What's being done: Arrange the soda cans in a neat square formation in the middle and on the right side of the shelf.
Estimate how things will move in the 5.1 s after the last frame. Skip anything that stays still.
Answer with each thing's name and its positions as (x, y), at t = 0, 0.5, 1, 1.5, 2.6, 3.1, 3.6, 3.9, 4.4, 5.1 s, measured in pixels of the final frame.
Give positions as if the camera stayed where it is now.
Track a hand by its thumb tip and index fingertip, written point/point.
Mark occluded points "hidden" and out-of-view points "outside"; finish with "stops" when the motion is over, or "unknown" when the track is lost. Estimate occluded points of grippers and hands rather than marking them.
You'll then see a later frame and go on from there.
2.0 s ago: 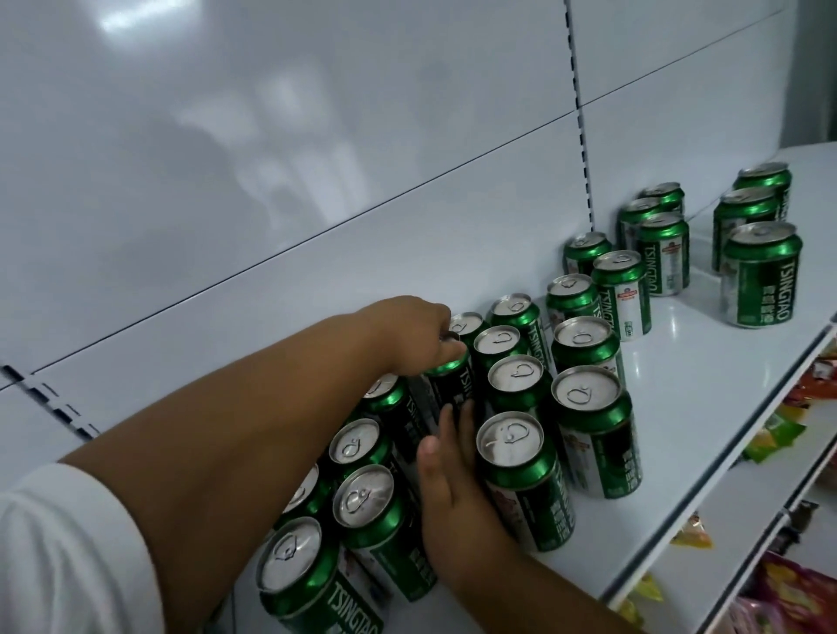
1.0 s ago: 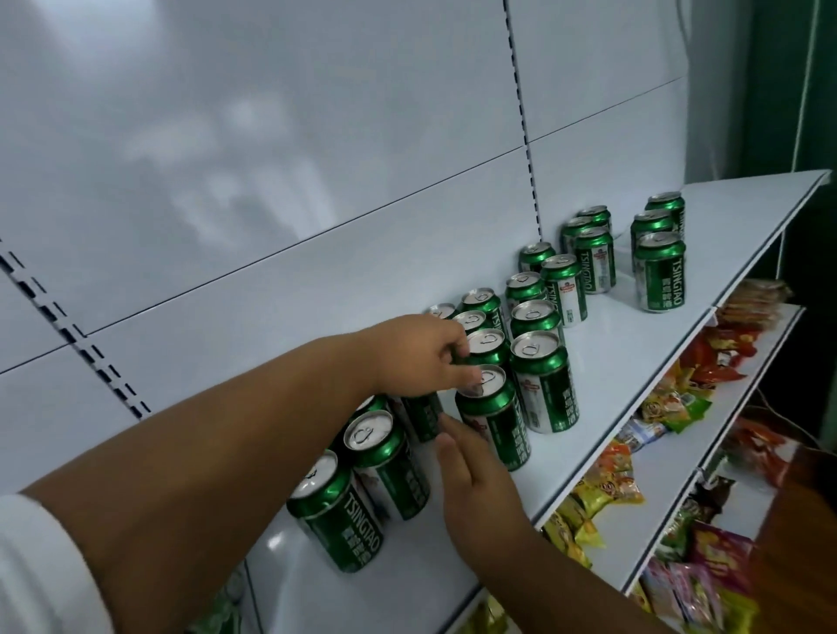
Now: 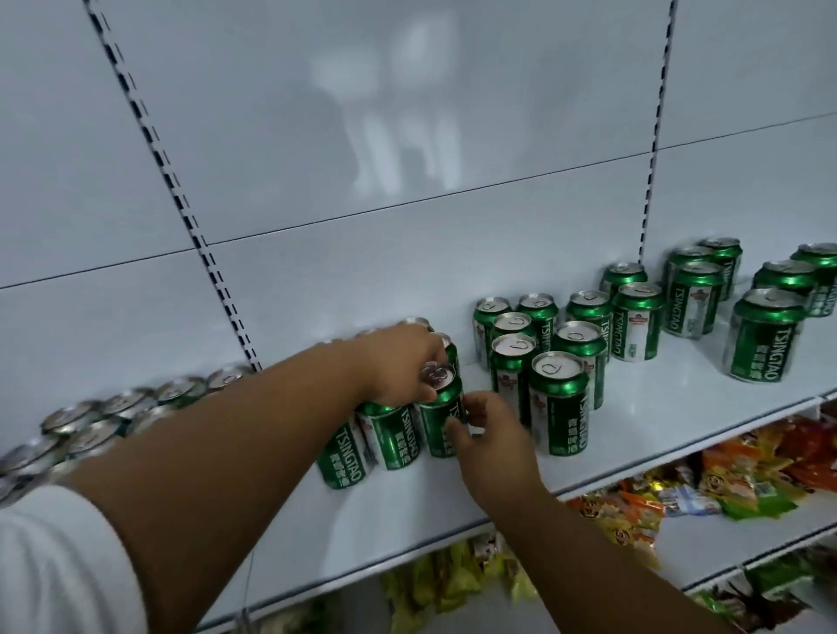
left hand: (435, 398)/(436, 372) (345, 381)/(327, 358) (321, 404)/(326, 394) (291, 398)/(315, 387) (297, 374)/(326, 368) (309, 369)/(343, 365) (278, 401)/(303, 389) (304, 398)/(319, 390) (353, 458)/(323, 421) (462, 440)/(442, 409)
right hand: (449, 418)/(456, 403) (471, 343)/(462, 346) (463, 351)/(436, 354) (461, 333)/(447, 340) (476, 323)/(444, 336) (464, 325)/(416, 343) (475, 336)/(432, 356) (463, 371)/(439, 372) (440, 423)/(453, 388) (484, 383)/(483, 365)

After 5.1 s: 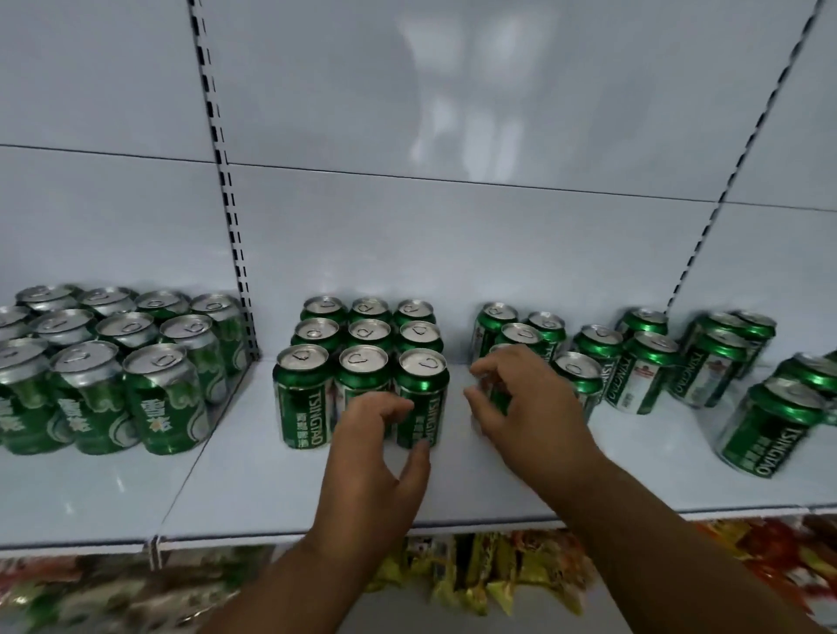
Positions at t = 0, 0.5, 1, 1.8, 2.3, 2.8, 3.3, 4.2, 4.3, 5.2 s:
green Tsingtao can: (505, 382) (505, 382) (474, 346) (461, 338) (469, 320) stops
green Tsingtao can: (519, 342) (519, 342) (519, 342) (519, 342) (516, 361) (506, 357) (489, 364) (468, 361) (468, 347) (468, 347)
green Tsingtao can: (546, 425) (546, 425) (546, 425) (546, 425) (546, 425) (546, 425) (546, 425) (546, 425) (546, 425) (518, 419)
left hand: (424, 439)/(414, 402) (520, 440)/(504, 409) (489, 381)/(480, 366) (471, 363)/(480, 349) (483, 373)/(495, 361) (484, 388)/(493, 377) (486, 395)/(490, 379) (486, 415)/(478, 397) (494, 415)/(489, 395) (479, 412)/(507, 408)
right hand: (465, 388)/(470, 370) (497, 376)/(500, 354) (464, 325)/(469, 300) (448, 319)/(461, 304) (510, 345)/(507, 324) (494, 321)/(501, 309) (487, 327)/(485, 318) (484, 346)/(473, 318) (519, 376)/(499, 351) (507, 366)/(507, 373)

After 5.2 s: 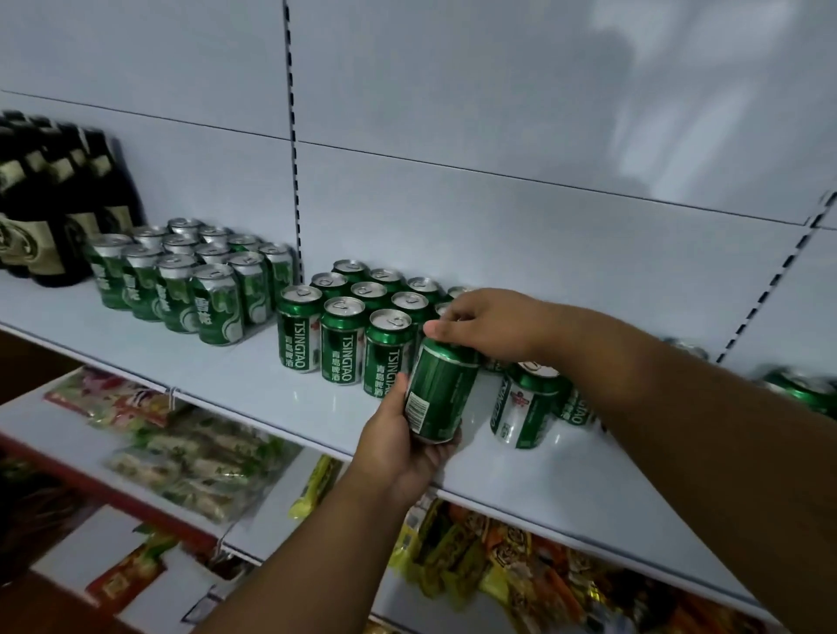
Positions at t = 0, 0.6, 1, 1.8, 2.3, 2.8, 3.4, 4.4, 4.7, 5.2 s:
green Tsingtao can: (441, 387) (459, 375) (444, 370) (434, 367) stops
green Tsingtao can: (527, 404) (527, 404) (527, 404) (527, 404) (532, 389) (513, 361) (492, 356) (495, 338) stops
green Tsingtao can: (533, 344) (533, 344) (533, 344) (533, 344) (533, 344) (533, 344) (533, 344) (558, 320) (528, 357) (489, 380)
left hand: (412, 371)/(446, 380) (431, 381)/(455, 375) (426, 410)/(437, 410) (439, 411)/(446, 401) (491, 413)/(485, 399) (510, 398)/(516, 390) (508, 395)/(509, 383) (543, 350)/(556, 347) (516, 394)/(524, 392) (490, 442)/(501, 430)
right hand: (418, 325)/(438, 340) (441, 319)/(457, 331) (446, 351)/(427, 324) (475, 333)/(468, 306) (536, 358)/(531, 336) (509, 325)/(496, 304) (484, 332)/(487, 309) (584, 292)/(570, 260) (554, 328)/(536, 294) (500, 359)/(483, 318)

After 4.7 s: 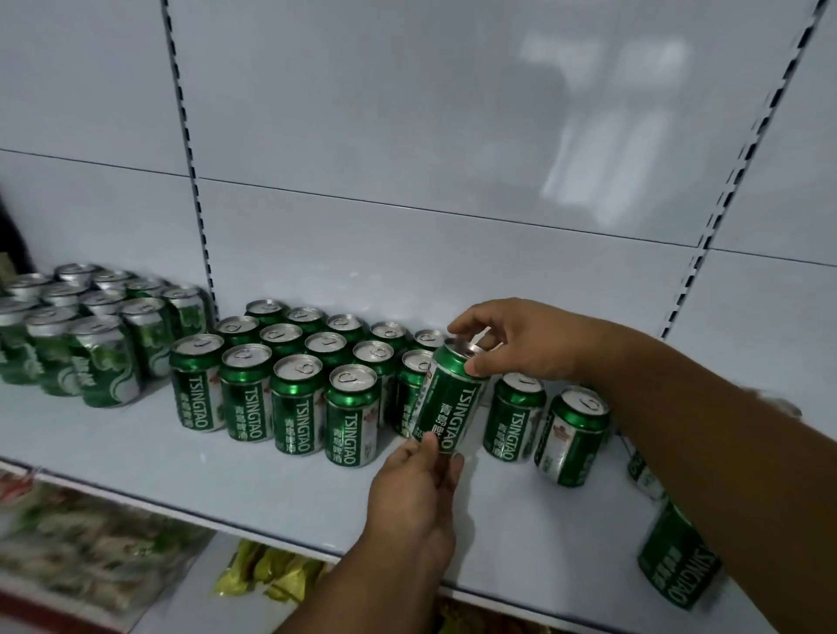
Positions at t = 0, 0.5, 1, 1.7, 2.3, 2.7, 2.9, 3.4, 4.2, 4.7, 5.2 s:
green Tsingtao can: (446, 397) (391, 423) (394, 422) (403, 427) stops
green Tsingtao can: (514, 417) (514, 417) (514, 417) (509, 415) (471, 378) (472, 378) (474, 358) stops
green Tsingtao can: (572, 437) (572, 437) (572, 437) (572, 437) (572, 437) (572, 437) (572, 437) (573, 433) (480, 408) (466, 409) (466, 394)
left hand: (435, 440)/(443, 437) (408, 498)/(419, 483) (390, 495)/(401, 480) (489, 459)/(499, 451) (490, 421)/(477, 403) (490, 422)/(471, 400) (492, 420)/(482, 402) (525, 431)/(537, 427) (471, 447)/(475, 436) (476, 452)/(462, 431) (497, 468)/(498, 451)
right hand: (464, 368)/(446, 332) (413, 404)/(396, 359) (402, 412)/(394, 358) (498, 388)/(499, 351) (469, 360)/(469, 345) (480, 357)/(471, 342) (514, 378)/(510, 350) (568, 381)/(574, 369) (476, 378)/(493, 368) (460, 382)/(479, 372) (501, 398)/(509, 369)

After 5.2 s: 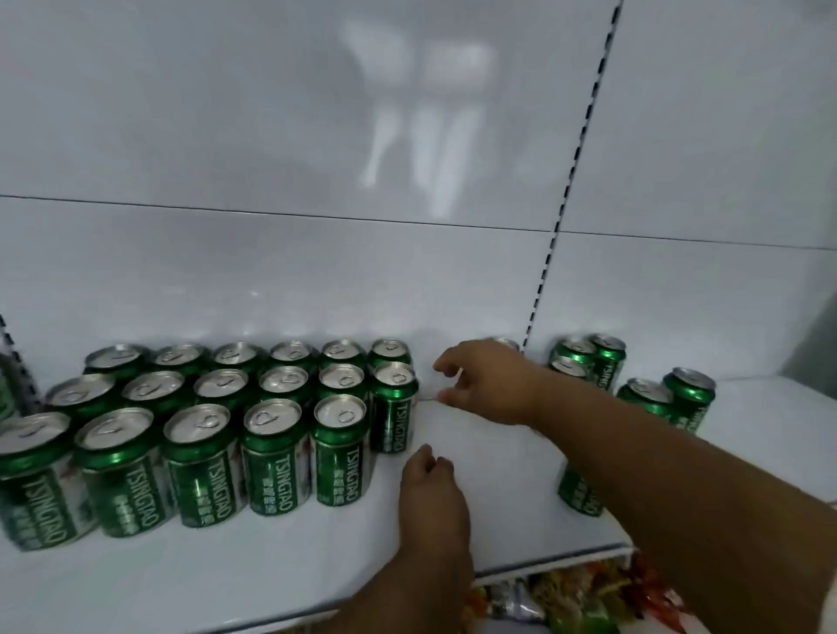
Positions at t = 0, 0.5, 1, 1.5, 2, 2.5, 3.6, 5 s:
green Tsingtao can: (583, 489) (598, 468) (482, 441) (401, 444) stops
green Tsingtao can: (502, 346) (502, 346) (502, 346) (502, 346) (505, 382) (502, 377) (432, 366) (432, 366)
green Tsingtao can: (568, 370) (568, 370) (568, 370) (568, 370) (568, 370) (568, 370) (568, 370) (510, 393)
left hand: (441, 459)/(436, 443) (559, 495)/(550, 465) (472, 482)/(468, 462) (400, 492)/(396, 473) (476, 471)/(477, 445) (500, 423)/(497, 409) (482, 415)/(466, 399) (482, 419)/(510, 425)
right hand: (435, 395)/(433, 365) (594, 456)/(583, 418) (501, 426)/(467, 397) (402, 431)/(378, 401) (498, 371)/(488, 354) (497, 363)/(503, 349) (483, 360)/(483, 344) (510, 367)/(524, 361)

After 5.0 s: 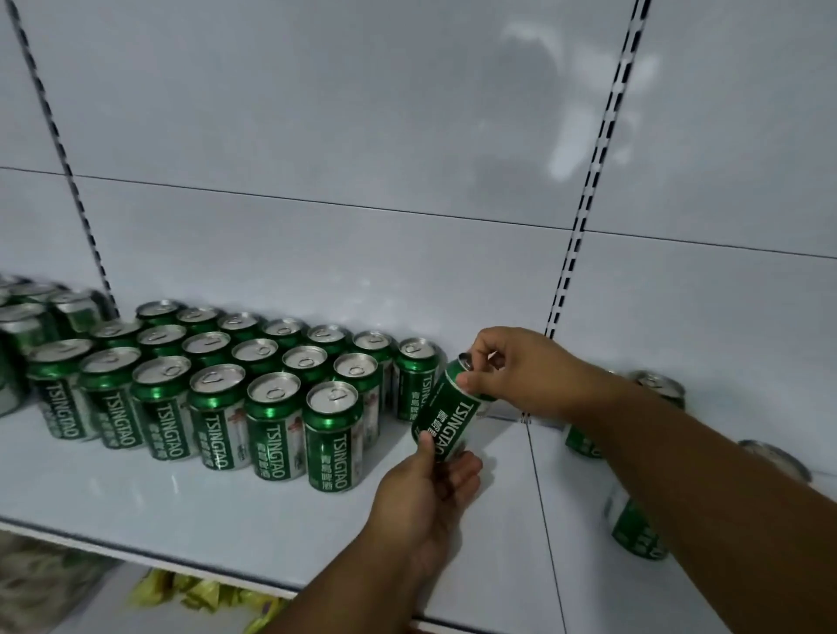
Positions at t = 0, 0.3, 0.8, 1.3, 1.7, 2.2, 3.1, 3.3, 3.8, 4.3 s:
green Tsingtao can: (449, 408) (430, 397) (430, 401) (400, 409) (399, 407) (403, 398) stops
green Tsingtao can: (580, 390) (580, 390) (580, 390) (580, 390) (580, 390) (581, 417) (565, 408) (521, 413) (411, 438) (380, 446)
left hand: (430, 432)/(465, 448) (409, 421)/(453, 447) (415, 448)/(429, 448) (401, 468)/(414, 462) (408, 460)/(407, 444) (531, 466)/(528, 443) (540, 446)/(548, 435) (491, 446)/(492, 436) (403, 500)/(414, 474) (377, 499)/(376, 493)
right hand: (451, 377)/(475, 375) (433, 363)/(435, 350) (414, 358)/(445, 357) (394, 374)/(408, 375) (390, 386)/(399, 385) (557, 395)/(566, 395) (561, 369)/(575, 361) (523, 375)/(530, 367) (403, 400)/(411, 390) (369, 418)/(386, 412)

